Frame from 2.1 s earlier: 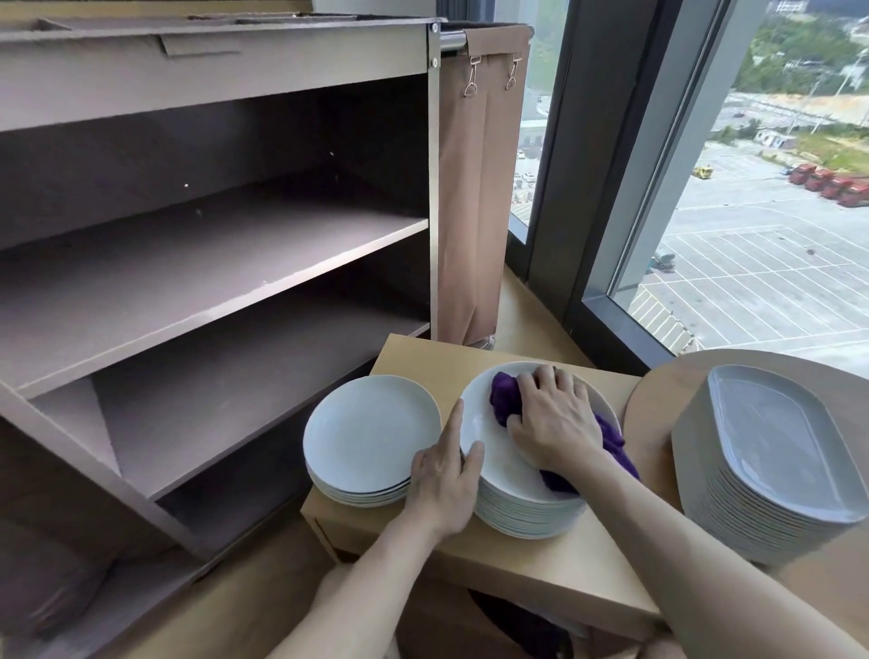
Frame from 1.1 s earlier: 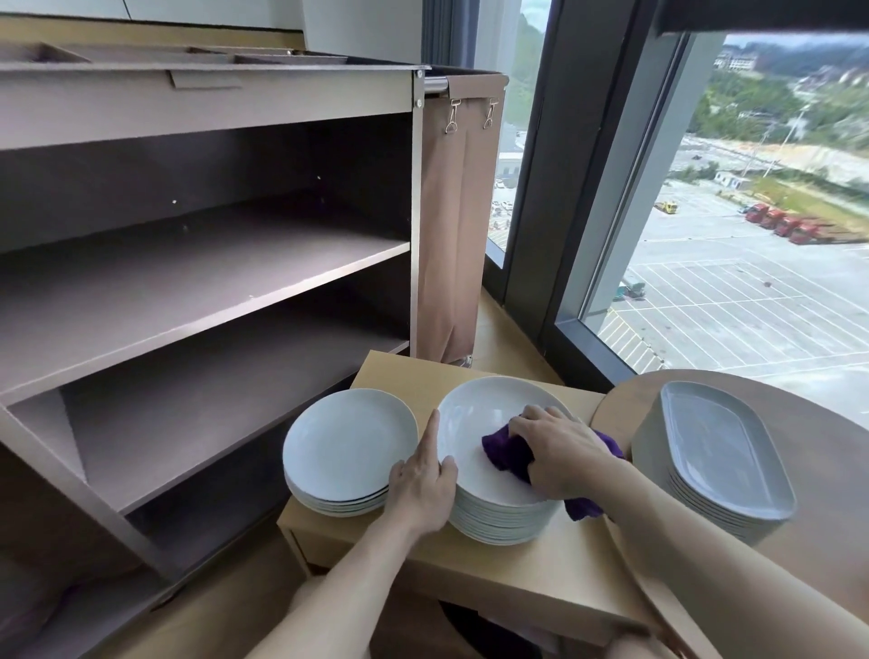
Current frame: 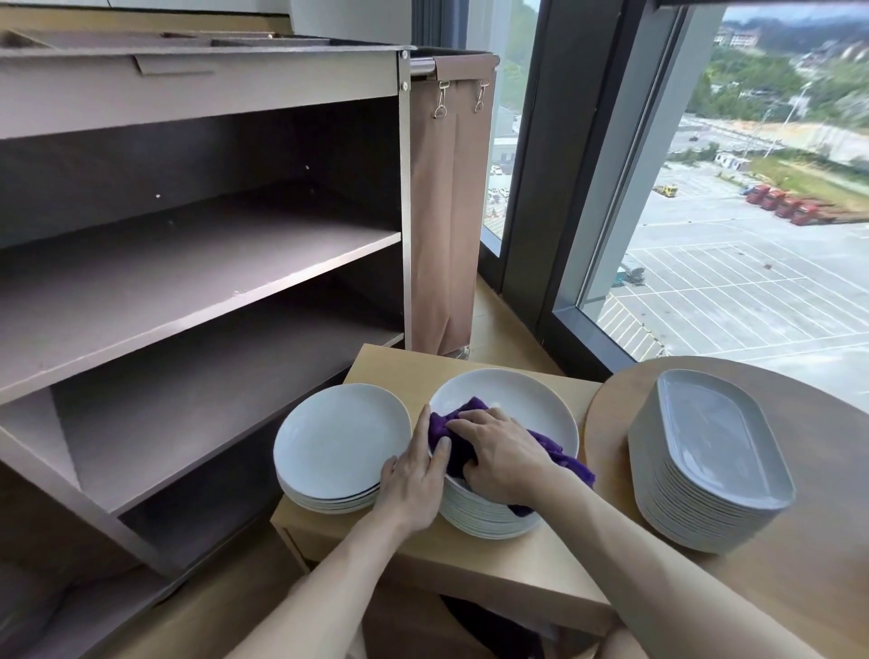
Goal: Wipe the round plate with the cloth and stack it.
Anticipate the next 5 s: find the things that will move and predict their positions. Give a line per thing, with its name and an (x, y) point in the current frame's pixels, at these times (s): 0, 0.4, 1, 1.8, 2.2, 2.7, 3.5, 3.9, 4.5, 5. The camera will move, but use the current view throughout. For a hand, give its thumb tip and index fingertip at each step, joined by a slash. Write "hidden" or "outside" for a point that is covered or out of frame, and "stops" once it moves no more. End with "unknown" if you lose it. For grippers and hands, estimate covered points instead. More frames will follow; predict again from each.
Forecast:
purple cloth: (493, 450) (502, 470) (515, 460) (536, 478) (537, 476) (533, 469) (492, 446) (490, 454) (491, 466) (492, 467)
round white plate: (502, 435) (502, 435) (502, 435) (500, 432) (499, 432) (498, 429) (396, 415) (326, 431) (326, 444) (339, 435)
left hand: (449, 436)/(435, 400) (449, 441)/(432, 401) (461, 488)/(465, 472) (443, 477)/(450, 478) (441, 468)/(450, 475) (434, 467)/(450, 465) (301, 480)/(320, 490) (255, 527)/(270, 521) (292, 489)/(302, 495) (325, 491)/(321, 492)
right hand: (460, 457)/(445, 424) (479, 458)/(477, 437) (498, 467)/(498, 425) (523, 476)/(511, 428) (527, 478)/(517, 431) (526, 474)/(521, 422) (483, 435)/(485, 396) (482, 448)/(481, 408) (472, 457)/(470, 418) (468, 461)/(470, 428)

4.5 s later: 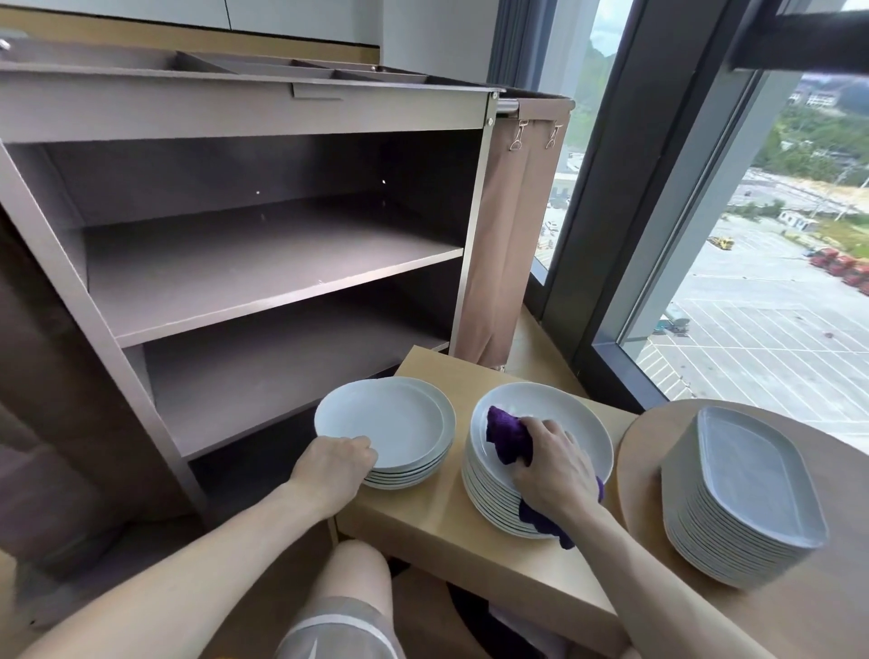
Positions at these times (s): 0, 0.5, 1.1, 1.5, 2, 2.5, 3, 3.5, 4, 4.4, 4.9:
purple cloth: (530, 465) (530, 466) (561, 464) (562, 463) (557, 449) (539, 439) (537, 464) (550, 438) (531, 455) (559, 489) (575, 446)
left hand: (349, 456)/(356, 463) (377, 463)/(371, 465) (500, 473)/(493, 418) (525, 477)/(490, 398) (524, 480)/(490, 396) (528, 483)/(487, 392) (534, 477)/(483, 393) (525, 480)/(483, 395) stops
right hand: (513, 454)/(515, 419) (509, 457)/(514, 428) (538, 463)/(547, 433) (541, 453)/(549, 440) (541, 438)/(545, 417) (513, 424)/(514, 416) (526, 446)/(521, 429) (533, 422)/(538, 413) (510, 454)/(490, 426) (544, 466)/(523, 450) (545, 427)/(556, 411)

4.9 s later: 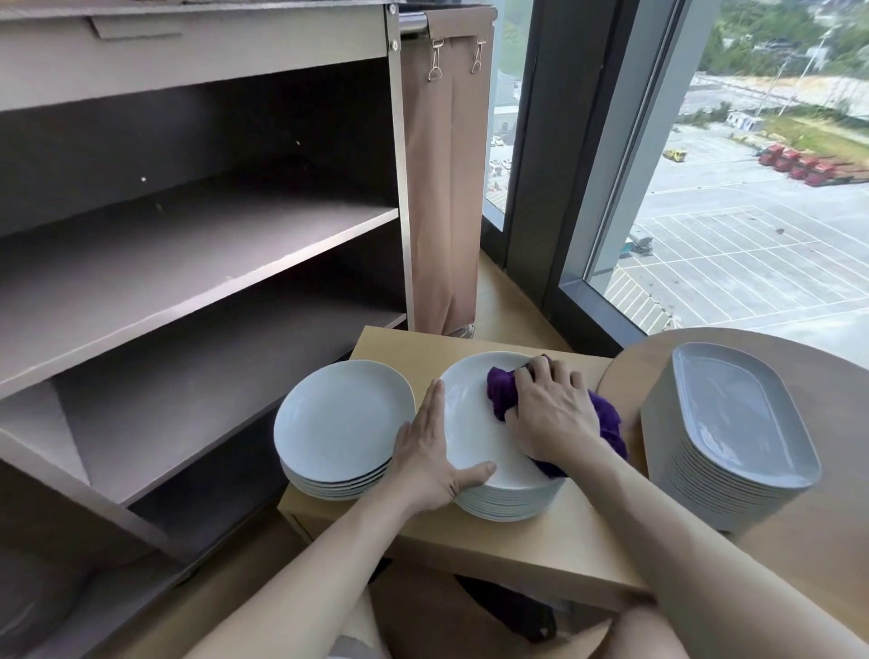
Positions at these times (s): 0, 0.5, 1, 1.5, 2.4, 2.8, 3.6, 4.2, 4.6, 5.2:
purple cloth: (546, 414) (505, 430) (522, 462) (534, 421) (500, 443) (532, 464) (505, 427) (545, 461) (542, 459) (550, 477)
left hand: (492, 467)/(438, 378) (476, 436)/(439, 378) (482, 439)/(438, 377) (473, 437)/(437, 377) (448, 440)/(437, 381) (449, 436)/(441, 380) (468, 422)/(440, 374) (487, 457)/(460, 408) (466, 476)/(465, 465) (439, 454)/(449, 460)
right hand: (511, 400)/(520, 379) (464, 419)/(457, 387) (505, 445)/(489, 423) (508, 407)/(517, 387) (464, 433)/(461, 409) (508, 446)/(499, 418) (460, 421)/(454, 391) (515, 445)/(505, 416) (518, 458)/(515, 413) (536, 464)/(530, 419)

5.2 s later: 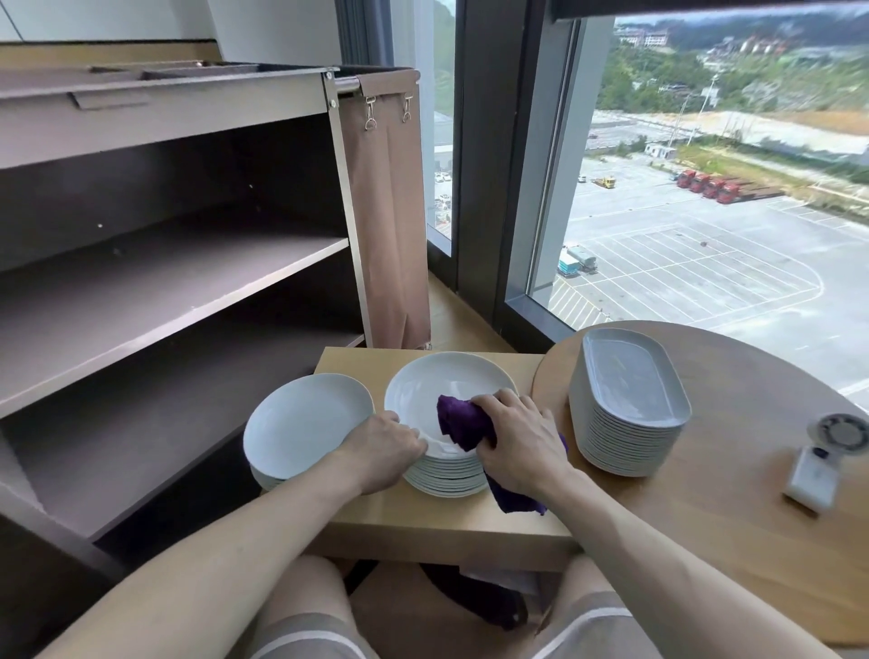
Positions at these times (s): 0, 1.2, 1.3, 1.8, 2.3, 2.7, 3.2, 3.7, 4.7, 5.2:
purple cloth: (489, 443) (463, 411) (466, 418) (468, 424) (469, 425) (486, 425) (483, 418) (457, 423) (475, 419) (455, 420)
round white plate: (451, 404) (327, 405) (317, 406) (313, 421) stops
left hand: (397, 439)/(406, 446) (257, 456)/(284, 454) (248, 457)/(276, 456) (261, 490)/(291, 479) (300, 477)/(310, 465) (376, 448)/(354, 400) (420, 435)/(391, 389) (442, 449)/(392, 387) (435, 455)/(392, 387) (435, 451)/(390, 383)
right hand: (477, 434)/(469, 398) (450, 403)/(446, 378) (452, 410)/(448, 386) (453, 418)/(449, 396) (450, 422)/(447, 397) (466, 414)/(466, 395) (460, 411)/(463, 385) (431, 422)/(416, 395) (457, 414)/(458, 389) (430, 411)/(432, 392)

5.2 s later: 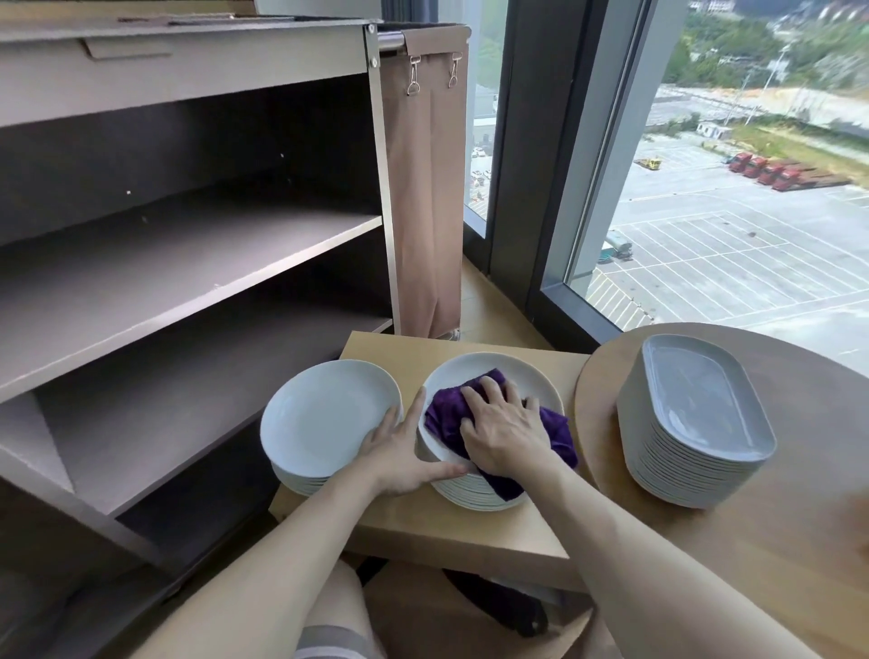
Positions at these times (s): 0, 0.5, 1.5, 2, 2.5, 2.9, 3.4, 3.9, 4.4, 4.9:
purple cloth: (492, 428) (516, 449) (488, 441) (534, 438) (491, 417) (497, 450) (516, 411) (489, 414) (496, 456) (521, 431)
right hand: (464, 417)/(467, 394) (499, 432)/(484, 407) (453, 430)/(440, 410) (512, 417)/(510, 402) (461, 406)/(461, 389) (468, 440)/(458, 420) (494, 402)/(500, 386) (445, 407)/(456, 396) (465, 440)/(465, 434) (486, 420)/(494, 388)

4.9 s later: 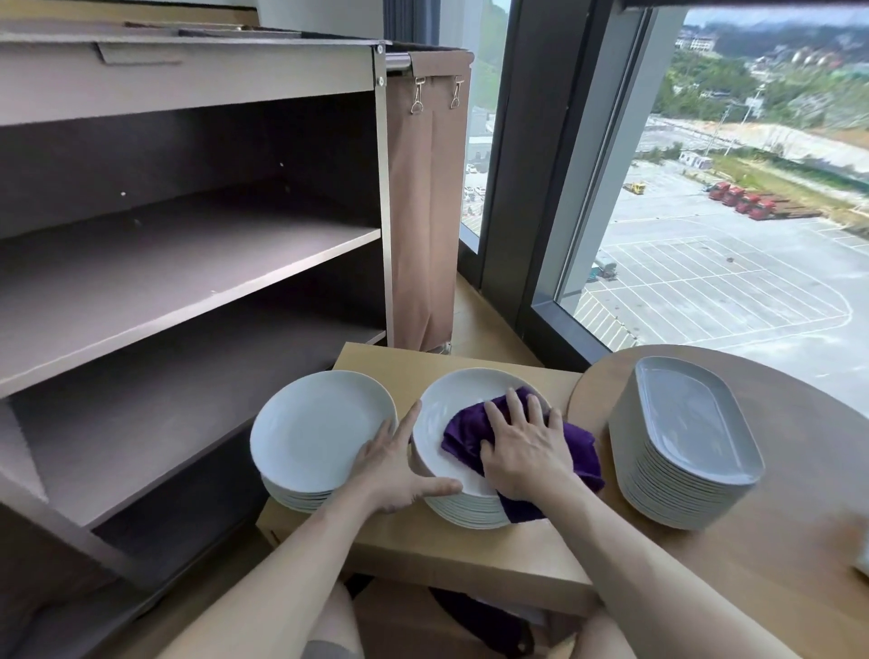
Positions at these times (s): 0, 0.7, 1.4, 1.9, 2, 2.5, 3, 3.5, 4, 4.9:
purple cloth: (516, 448) (502, 475) (527, 479) (537, 485) (530, 481) (525, 477) (521, 467) (477, 450) (511, 471) (515, 494)
round white plate: (483, 431) (483, 431) (483, 431) (488, 432) (487, 433) (484, 426) (446, 407) (329, 411) (320, 432) (322, 429)
left hand: (464, 486)/(417, 397) (465, 485)/(425, 405) (419, 493)/(441, 474) (394, 501)/(413, 507) (403, 494)/(423, 500) (423, 461)/(454, 453) (391, 424)/(398, 451) (289, 478)/(316, 461) (300, 473)/(314, 477) (447, 488)/(434, 445)
right hand: (482, 437)/(489, 405) (476, 462)/(465, 434) (511, 474)/(510, 429) (528, 476)/(532, 430) (526, 475)/(528, 430) (521, 472)/(523, 425) (515, 460)/(518, 413) (467, 438)/(466, 394) (499, 459)/(494, 419) (490, 460)/(477, 440)

